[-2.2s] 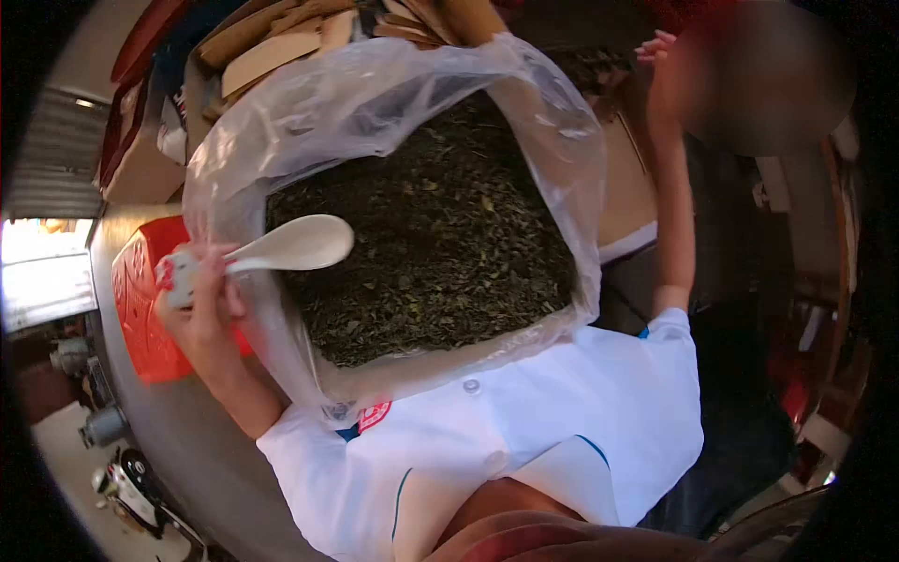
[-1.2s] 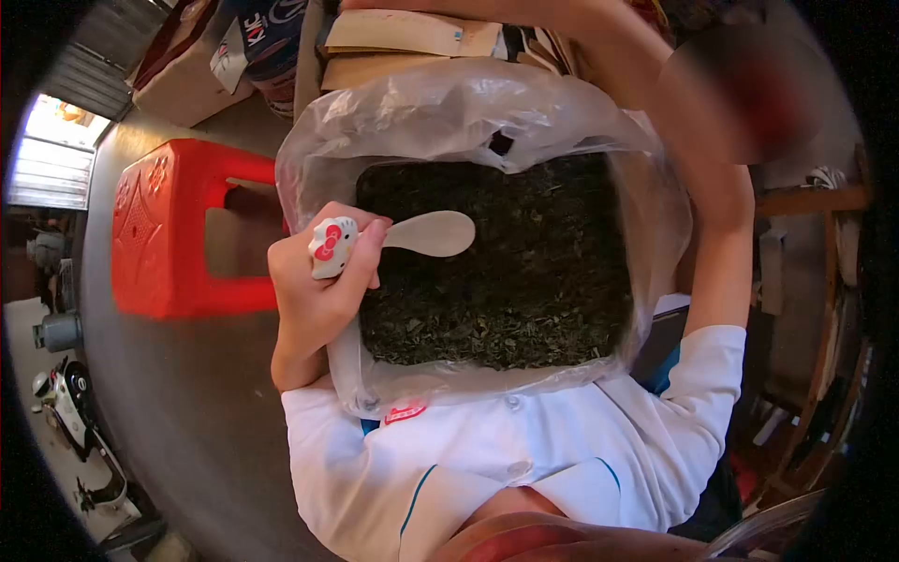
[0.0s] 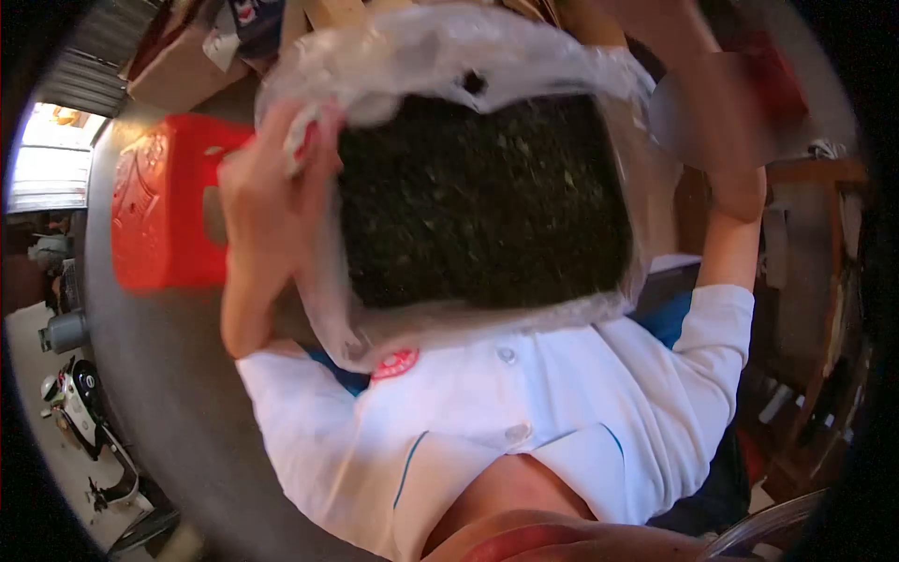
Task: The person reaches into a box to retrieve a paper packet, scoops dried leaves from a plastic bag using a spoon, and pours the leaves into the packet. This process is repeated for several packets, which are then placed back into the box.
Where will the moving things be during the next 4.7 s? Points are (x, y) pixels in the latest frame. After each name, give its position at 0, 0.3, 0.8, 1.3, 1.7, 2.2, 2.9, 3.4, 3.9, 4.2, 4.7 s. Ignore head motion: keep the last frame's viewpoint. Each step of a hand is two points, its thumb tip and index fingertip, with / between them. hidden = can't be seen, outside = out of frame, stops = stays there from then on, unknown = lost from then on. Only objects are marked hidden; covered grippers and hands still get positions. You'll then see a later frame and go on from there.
white Hello Kitty spoon: (334, 119) (434, 119) (444, 143) (432, 142) (323, 139) (362, 124) (383, 123) (380, 108) (401, 91) (353, 52) (258, 54)
brown paper packet: hidden (678, 173) (684, 185) (628, 152) (501, 148) (516, 163) (498, 161) (497, 152) (488, 136) (478, 116) (509, 131)
left hand: (337, 121)/(330, 110) (396, 138)/(437, 112) (451, 135)/(444, 143) (412, 120)/(423, 134) (264, 137)/(293, 127) (292, 119)/(322, 106) (359, 23)/(353, 78) (471, 19)/(442, 57) (475, 18)/(447, 50) outside/(327, 34) outside
right hand: outside (609, 163)/(674, 79) (643, 220)/(700, 147) (608, 196)/(645, 109) (518, 177)/(503, 104) (514, 194)/(498, 118) (512, 204)/(498, 115) (508, 192)/(496, 105) (496, 175)/(491, 85) (493, 174)/(488, 77) (512, 181)/(523, 95)

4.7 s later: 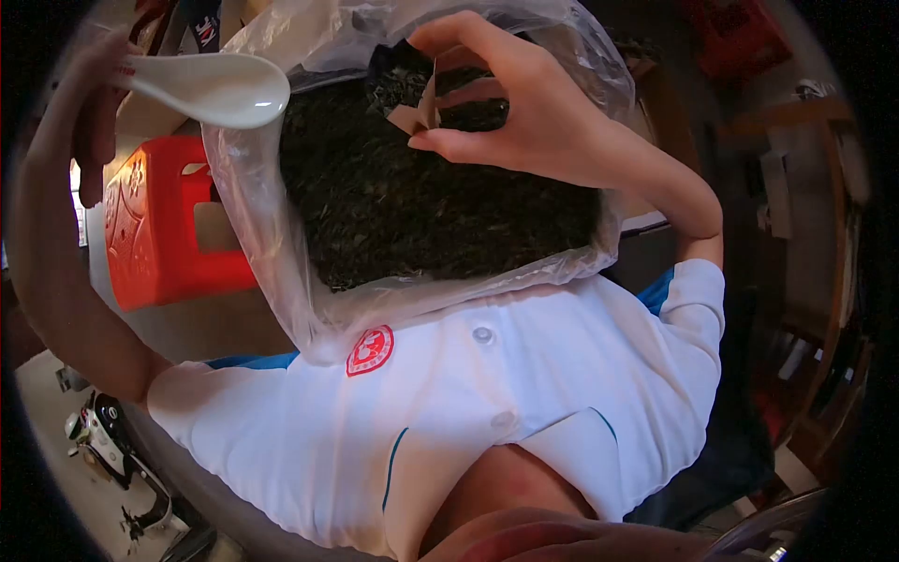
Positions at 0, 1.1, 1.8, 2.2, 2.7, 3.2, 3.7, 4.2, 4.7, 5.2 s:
white Hello Kitty spoon: (176, 81) (196, 135) (198, 135) (231, 131) (316, 159) (311, 157) (331, 92) (344, 120) (291, 133) (232, 132)
brown paper packet: (407, 90) (626, 79) (617, 78) hidden hidden hidden hidden hidden hidden hidden
brown paper packet: hidden hidden hidden hidden hidden outside outside (567, 49) (452, 65) (357, 105)
left hand: (119, 17)/(121, 47) (151, 103)/(157, 119) (152, 105)/(161, 118) (190, 109)/(200, 124) (303, 150)/(303, 161) (298, 147)/(299, 156) (336, 95)/(316, 97) (358, 106)/(360, 128) (259, 120)/(279, 123) (190, 136)/(212, 133)
right hand: (424, 140)/(413, 52) (623, 77)/(644, 66) (613, 79)/(630, 65) (654, 92)/(658, 72) outside outside outside (546, 76)/outside (453, 103)/(455, 29) (361, 144)/(364, 74)

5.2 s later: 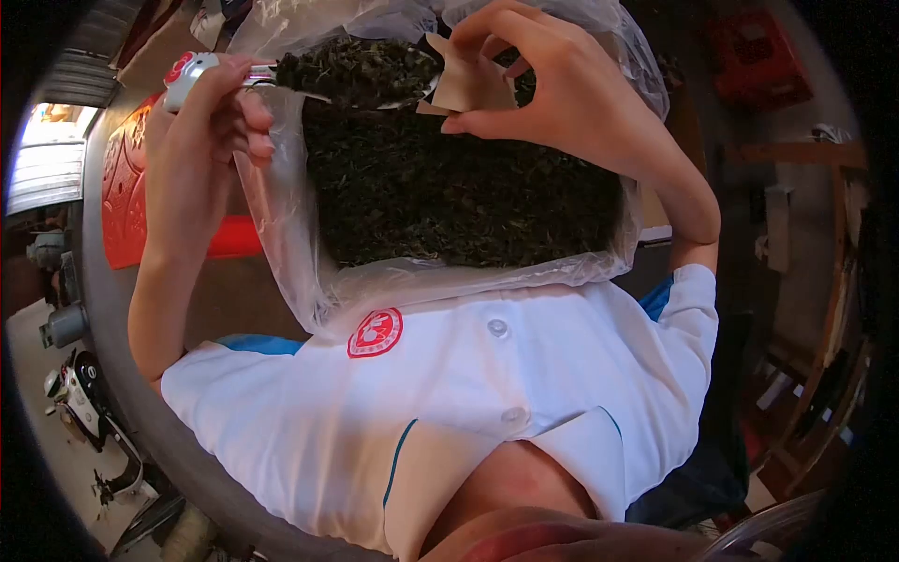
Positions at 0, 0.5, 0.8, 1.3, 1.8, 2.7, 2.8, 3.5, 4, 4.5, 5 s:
white Hello Kitty spoon: (284, 76) (308, 39) (324, 29) (343, 24) (361, 8) (199, 11) (203, 17) (205, 68) (213, 69) (217, 74) (217, 87)
brown paper packet: (466, 77) (467, 78) (464, 76) (460, 69) (470, 64) (516, 52) (627, 46) (705, 114) (684, 111) stops
left hand: (227, 70)/(256, 72) (262, 19)/(280, 24) (280, 0)/(292, 14) outside/(309, 1) outside unknown
right hand: (468, 125)/(477, 44) (466, 116)/(478, 43) (471, 115)/(480, 42) (468, 111)/(479, 38) (479, 104)/(491, 32) (528, 121)/(520, 15) (615, 136)/(639, 0) (709, 111)/(723, 105) (684, 104)/(704, 104) (680, 105)/(699, 101) (685, 105)/(696, 112)

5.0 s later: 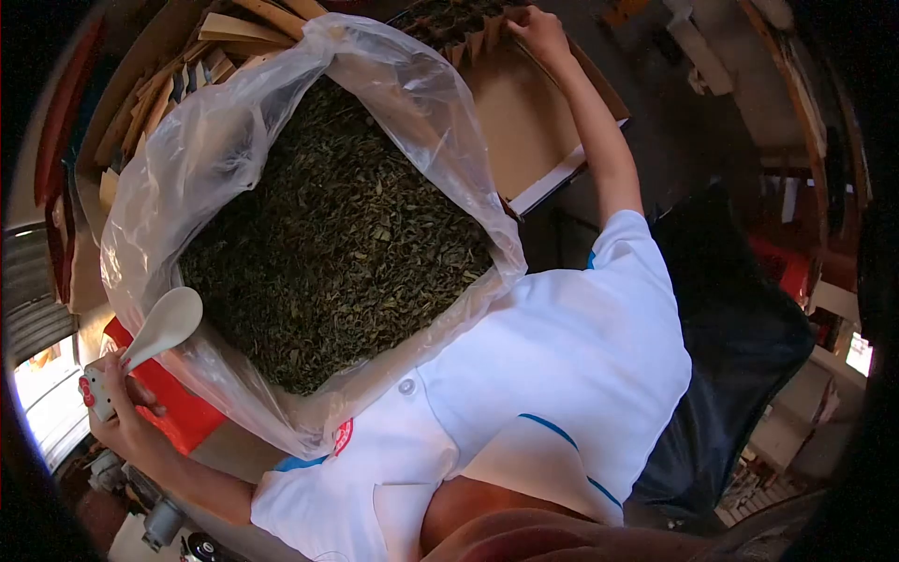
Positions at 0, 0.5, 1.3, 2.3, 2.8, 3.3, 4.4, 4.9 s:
white Hello Kitty spoon: (142, 347) (141, 350) (211, 316) (209, 318) (206, 319) (204, 316) (179, 352) (111, 439)
brown paper packet: hidden hidden hidden hidden hidden hidden (85, 247) (127, 218)
left hand: (105, 357)/(116, 348) (103, 361)/(113, 357) (193, 312)/(203, 317) (197, 316)/(204, 323) (192, 317)/(202, 325) (181, 313)/(199, 317) (159, 353)/(171, 351) (142, 493)/(105, 446)
right hand: (509, 21)/(525, 18) (508, 31)/(527, 19) (188, 58)/(184, 41) (117, 189)/(103, 147) (69, 202)/(47, 151) (100, 171)/(65, 138) (117, 301)/(78, 258) (200, 292)/(105, 193)

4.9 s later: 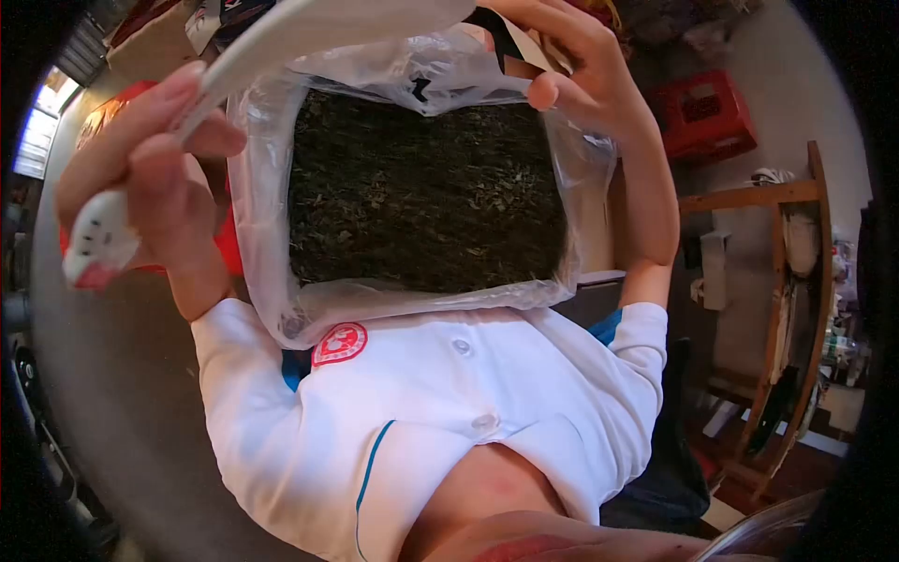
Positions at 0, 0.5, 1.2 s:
white Hello Kitty spoon: (232, 70) (304, 106) (383, 106)
brown paper packet: (511, 42) (511, 52) (500, 95)
left hand: (152, 162)/(184, 71) (301, 191)/(270, 155) (323, 188)/(371, 108)
right hand: (531, 128)/(465, 1) (533, 140)/(480, 30) (512, 169)/(474, 53)

